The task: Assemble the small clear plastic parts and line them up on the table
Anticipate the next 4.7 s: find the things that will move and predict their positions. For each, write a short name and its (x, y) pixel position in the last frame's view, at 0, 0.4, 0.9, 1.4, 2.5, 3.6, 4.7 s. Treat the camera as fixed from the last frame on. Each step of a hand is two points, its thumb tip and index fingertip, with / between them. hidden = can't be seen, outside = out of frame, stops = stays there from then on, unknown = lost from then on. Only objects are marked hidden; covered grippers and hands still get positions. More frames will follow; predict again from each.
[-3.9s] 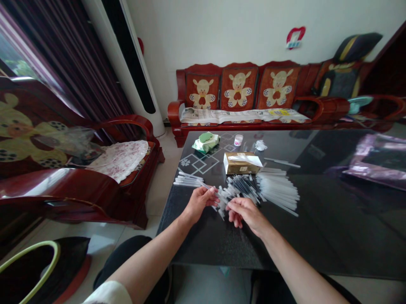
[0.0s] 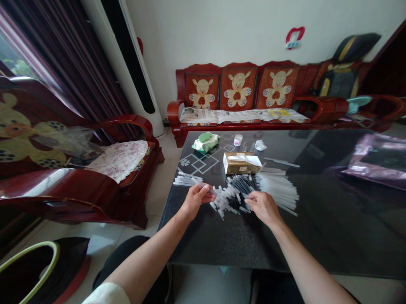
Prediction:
translucent plastic pen barrel: (205, 187) (208, 191) (197, 181) (213, 192) (221, 199) stops
left hand: (210, 185)/(212, 189) (212, 186)/(214, 190) (199, 178)/(201, 181) (218, 193)/(218, 194) stops
right hand: (248, 200)/(248, 203) (236, 197)/(236, 206) (241, 201)/(241, 206) (240, 195)/(237, 202) (226, 202)/(225, 213) (225, 203)/(220, 215) (224, 204)/(227, 212)

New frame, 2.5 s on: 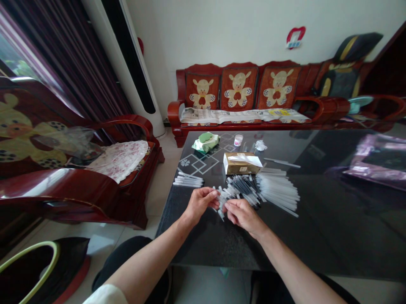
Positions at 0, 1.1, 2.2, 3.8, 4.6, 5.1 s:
translucent plastic pen barrel: (221, 200) (221, 203) (223, 201) hidden (275, 186) (274, 188)

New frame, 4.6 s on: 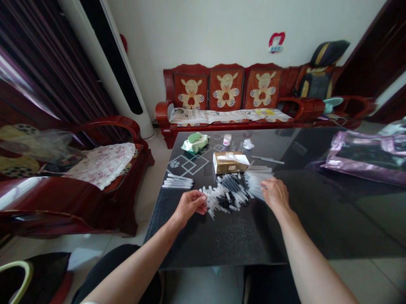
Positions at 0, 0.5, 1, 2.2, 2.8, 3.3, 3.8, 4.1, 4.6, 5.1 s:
translucent plastic pen barrel: hidden hidden hidden hidden (175, 189) (182, 197) (207, 195) (203, 188) (206, 196) (205, 196)
left hand: (209, 197)/(205, 199) (207, 197)/(205, 198) (203, 206)/(202, 202) (194, 200)/(194, 198) (183, 194)/(185, 192) (196, 194)/(197, 196) (206, 198)/(210, 193) (197, 186)/(198, 185) (200, 187)/(203, 192) (201, 187)/(203, 193)
right hand: (263, 187)/(261, 186) (264, 188)/(261, 189) (262, 187)/(261, 188) (258, 185)/(256, 183) (253, 183)/(250, 181) (226, 197)/(224, 202) (217, 201)/(217, 210) (219, 199)/(217, 207) (217, 200)/(214, 211) (215, 204)/(215, 211)

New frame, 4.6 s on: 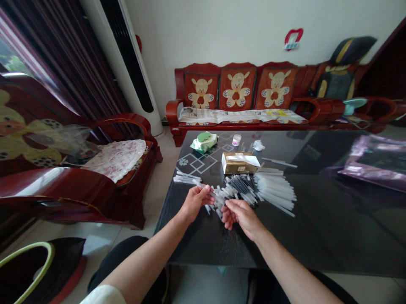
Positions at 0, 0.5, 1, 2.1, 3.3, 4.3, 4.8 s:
translucent plastic pen barrel: (216, 195) (215, 196) (215, 195) (215, 195) (197, 182) (211, 195) (179, 175)
left hand: (210, 186)/(213, 191) (211, 186)/(212, 192) (210, 185)/(212, 191) (210, 186)/(212, 191) (205, 182)/(206, 187) (210, 186)/(211, 191) (184, 171)/(186, 175)
right hand: (226, 200)/(223, 211) (225, 204)/(224, 211) (225, 201)/(222, 211) (225, 203)/(224, 210) (229, 202)/(230, 207) (226, 203)/(224, 210) (245, 194)/(244, 199)

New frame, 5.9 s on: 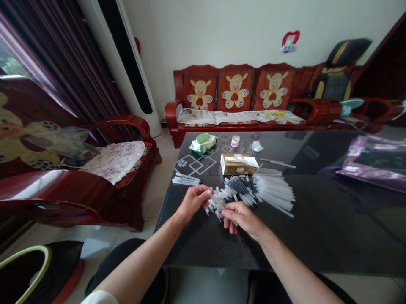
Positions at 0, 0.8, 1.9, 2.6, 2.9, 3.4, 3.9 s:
translucent plastic pen barrel: (217, 201) (218, 202) (266, 178) (269, 181) hidden hidden hidden
left hand: (215, 192)/(215, 195) (214, 197)/(210, 209) (211, 193)/(208, 203) (211, 195)/(209, 205) (213, 197)/(211, 204) (219, 203)/(217, 210) (204, 194)/(205, 195)
right hand: (222, 211)/(221, 218) (221, 206)/(223, 219) (273, 184)/(269, 181) (273, 184)/(268, 179) (242, 192)/(237, 188) (223, 208)/(221, 212) (241, 199)/(241, 204)

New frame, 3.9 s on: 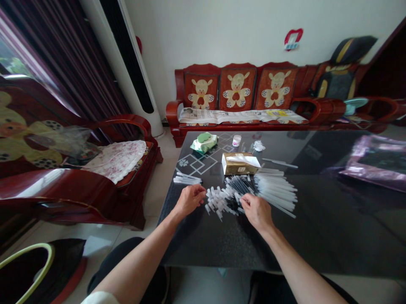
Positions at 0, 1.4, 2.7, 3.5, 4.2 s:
translucent plastic pen barrel: hidden (186, 186) (217, 186) (216, 195) (215, 195)
left hand: (205, 194)/(207, 194) (192, 192)/(195, 189) (203, 184)/(200, 179) (211, 187)/(214, 192) (211, 187)/(214, 192)
right hand: (243, 199)/(243, 204) (241, 197)/(240, 201) (233, 198)/(230, 205) (227, 202)/(225, 212) (228, 202)/(224, 212)

